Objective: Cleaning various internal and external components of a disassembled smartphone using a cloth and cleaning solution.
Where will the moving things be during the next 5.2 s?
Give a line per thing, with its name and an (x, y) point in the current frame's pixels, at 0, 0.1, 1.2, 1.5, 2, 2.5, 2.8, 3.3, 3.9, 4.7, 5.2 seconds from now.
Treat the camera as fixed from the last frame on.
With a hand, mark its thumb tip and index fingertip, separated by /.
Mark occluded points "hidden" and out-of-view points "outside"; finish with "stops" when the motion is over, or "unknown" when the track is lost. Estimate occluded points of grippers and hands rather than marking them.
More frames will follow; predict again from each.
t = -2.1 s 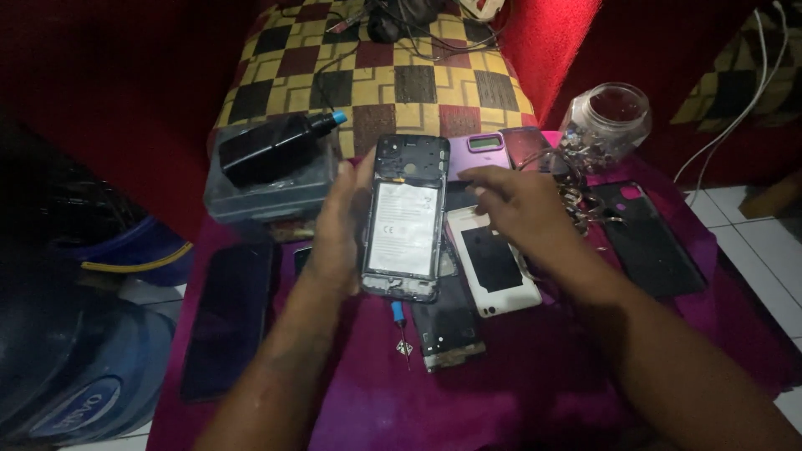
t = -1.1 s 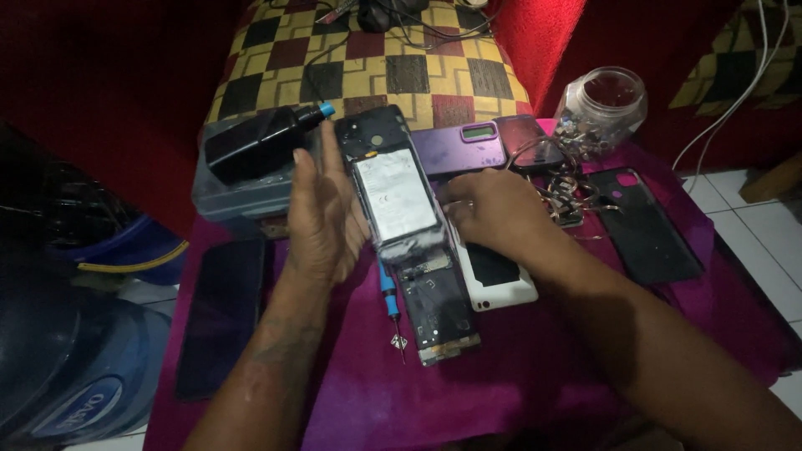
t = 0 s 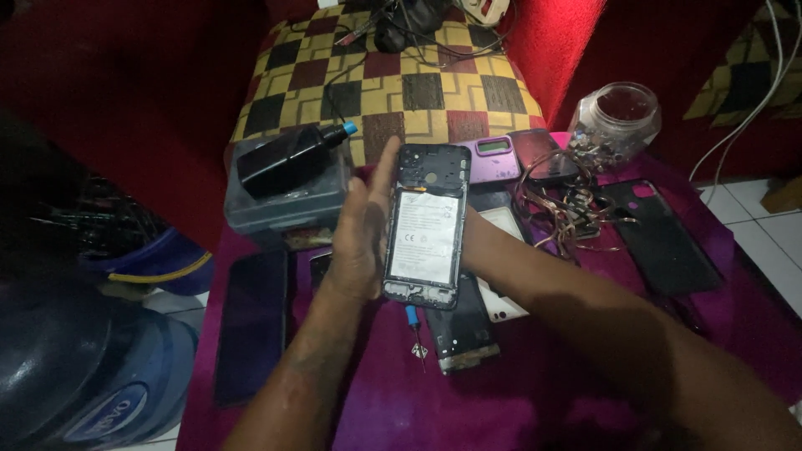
opened black smartphone with white battery: (426, 227) (427, 226) (424, 222) (425, 218) (424, 223) (422, 221) (423, 220) (439, 227) stops
green toothbrush: hidden hidden (490, 179) (517, 133) (485, 185) (472, 211) (492, 171) (479, 191) (492, 176) (486, 173) (486, 185)
left hand: (357, 181)/(390, 140) (359, 182)/(391, 140) (356, 189)/(382, 139) (379, 186)/(386, 138) (385, 183)/(378, 151) (404, 198)/(378, 154) (410, 199)/(387, 154) (437, 221)/(422, 169) (441, 222)/(429, 173) stops
right hand: (433, 234)/(435, 208) (439, 233)/(440, 208) (484, 196)/(479, 185) (543, 141)/(544, 124) (542, 184)/(542, 158) (500, 227)/(502, 216) (525, 193)/(512, 172) (500, 197)/(499, 180) (518, 185)/(517, 176) (511, 178)/(515, 173) (511, 191)/(511, 182)

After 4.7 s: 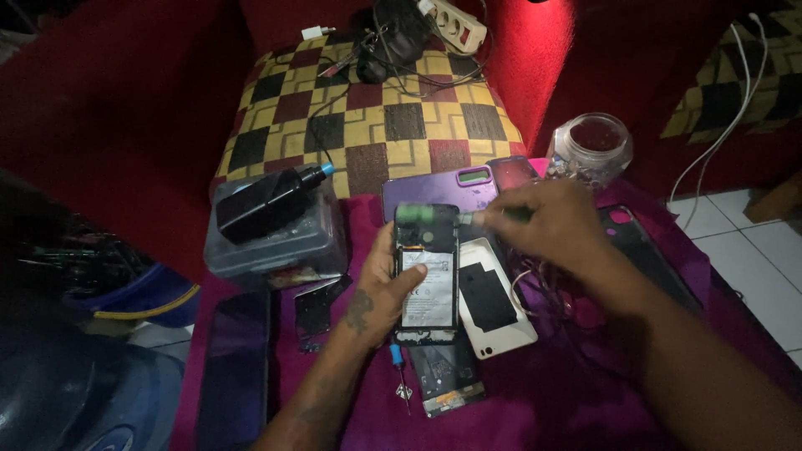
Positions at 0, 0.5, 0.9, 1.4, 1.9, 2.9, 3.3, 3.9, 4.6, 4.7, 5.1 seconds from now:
opened black smartphone with white battery: (426, 274) (425, 274) (409, 259) (405, 256) (391, 273) (387, 282) (394, 287) (399, 296) (360, 312) stops
green toothbrush: (466, 217) (466, 229) (463, 272) (455, 281) (441, 331) (449, 368) (457, 361) stops
green and white plastic tissue pack: hidden hidden hidden hidden (576, 196) (576, 196) (576, 196) (571, 190) (554, 194) (540, 195) (442, 237)
left hand: (425, 268)/(413, 220) (422, 268)/(409, 221) (359, 234)/(379, 205) (352, 226)/(374, 194) (392, 238)/(369, 204) (393, 256)/(369, 210) (403, 268)/(376, 214) (404, 267)/(385, 219) (416, 267)/(398, 216) (424, 265)/(410, 216) (429, 249)/(368, 204)
right hand: (490, 222)/(494, 216) (490, 234)/(490, 225) (485, 273)/(487, 265) (473, 283)/(475, 269) (473, 323)/(467, 312) (456, 336)/(461, 321) (477, 267)/(479, 247) (547, 208)/(533, 178) (560, 200)/(530, 158) (547, 206)/(520, 162) (476, 266)/(442, 243)

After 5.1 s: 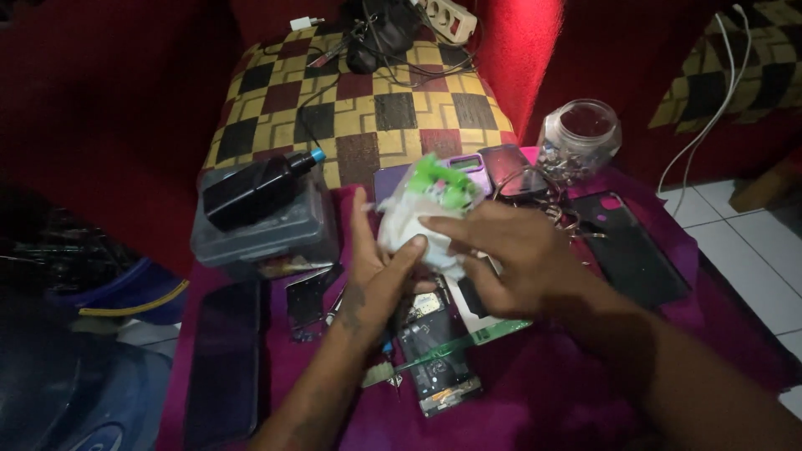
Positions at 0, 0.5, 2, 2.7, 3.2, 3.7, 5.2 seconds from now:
green and white plastic tissue pack: (429, 213) (432, 230) (438, 232) (435, 223) (436, 222) (433, 215) (441, 222)
left hand: (418, 235)/(355, 190) (413, 241)/(367, 191) (408, 243)/(394, 201) (419, 245)/(404, 197) (415, 247)/(399, 198) (404, 249)/(384, 200) (422, 251)/(383, 199)
right hand: (465, 250)/(430, 227) (456, 243)/(439, 235) (460, 232)/(442, 224) (449, 256)/(446, 231) (467, 230)/(455, 222) (457, 255)/(444, 249) (465, 234)/(447, 184)

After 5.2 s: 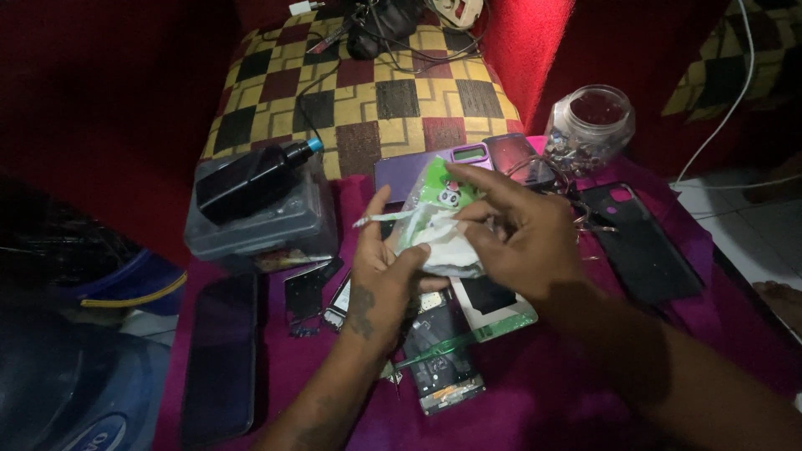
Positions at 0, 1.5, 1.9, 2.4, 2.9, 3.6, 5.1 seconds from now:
green and white plastic tissue pack: (441, 219) (443, 221) (453, 217) (454, 216) (457, 214) (466, 223) (457, 238)
white tissue sheet: (445, 244) (443, 243) (451, 228) (465, 212) (475, 212) (471, 206) (450, 226)
left hand: (424, 246)/(383, 191) (423, 238)/(386, 197) (417, 237)/(401, 198) (415, 239)/(399, 193) (463, 263)/(444, 190) (437, 259)/(425, 246) (425, 243)/(418, 250)
right hand: (468, 227)/(449, 174) (475, 206)/(464, 183) (497, 208)/(503, 159) (514, 178)/(518, 131) (506, 176)/(503, 144) (517, 170)/(517, 135) (464, 236)/(469, 204)

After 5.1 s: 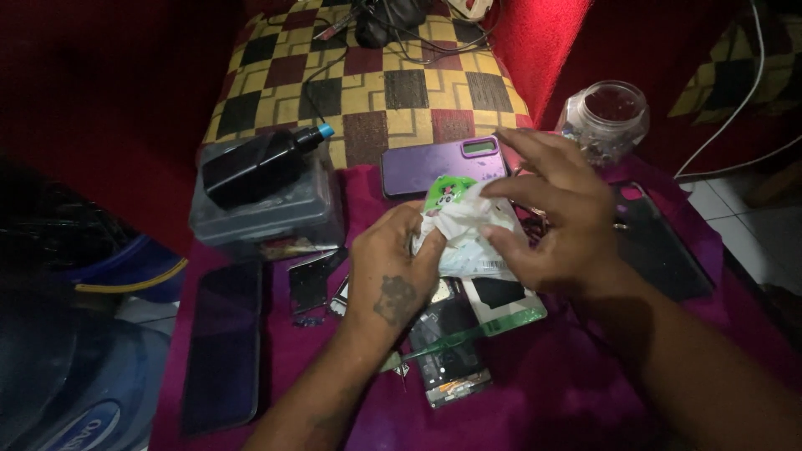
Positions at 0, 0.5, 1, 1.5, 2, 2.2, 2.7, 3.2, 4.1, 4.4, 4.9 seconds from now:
green and white plastic tissue pack: (471, 228) (490, 242) (488, 244) (482, 245) (475, 242) (476, 244) (474, 244) (474, 244) (471, 235) (471, 219) (549, 196)
white tissue sheet: (466, 215) (475, 203) (507, 190) (532, 245) (489, 237) (497, 241) (525, 255) (533, 256) (684, 194) (629, 236) (589, 221)
left hand: (438, 232)/(430, 239) (454, 248)/(439, 223) (445, 251)/(438, 240) (440, 251)/(438, 234) (440, 242)/(432, 199) (442, 246)/(436, 199) (449, 247)/(443, 233) (445, 250)/(433, 240) (432, 240)/(424, 221) (434, 222)/(421, 219) (544, 240)/(538, 169)
right hand: (480, 226)/(486, 194) (513, 172)/(511, 170) (571, 162)/(562, 148) (557, 166)/(521, 166) (491, 258)/(481, 216) (505, 231)/(491, 205) (498, 218)/(491, 208) (506, 221)/(497, 209) (698, 82)/(707, 80) (606, 142)/(602, 132) (609, 126)/(601, 118)

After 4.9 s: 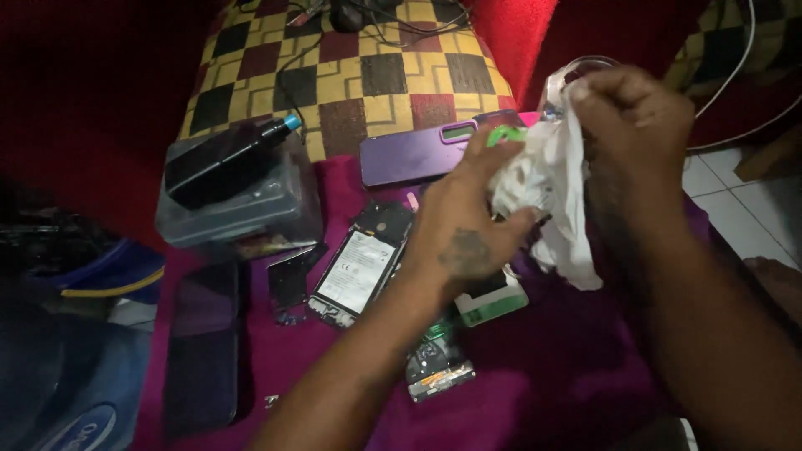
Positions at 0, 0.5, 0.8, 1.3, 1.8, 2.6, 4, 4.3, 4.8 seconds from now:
opened black smartphone with white battery: (361, 264) (361, 264) (361, 264) (361, 264) (369, 255) (370, 241) (413, 211) (408, 206) (420, 219)
green and white plastic tissue pack: (526, 175) (546, 145) stops
white tissue sheet: (570, 200) (538, 176) (486, 205) (454, 199) (448, 196) (446, 174) (455, 162) (466, 150) (442, 99)
left hand: (524, 221)/(516, 148) (477, 200)/(482, 150) (463, 208)/(451, 159) (386, 222)/(343, 145) (391, 282)/(357, 190) (381, 280)/(342, 159) (431, 229)/(404, 202) (426, 223)/(393, 187) (427, 230)/(409, 191)
right hand: (587, 99)/(580, 91) (600, 108)/(598, 97) (507, 169)/(499, 129) (461, 198)/(441, 169) (455, 192)/(434, 148) (474, 173)/(464, 127) (468, 163)/(445, 136) (480, 160)/(468, 123) (467, 158)/(436, 123)

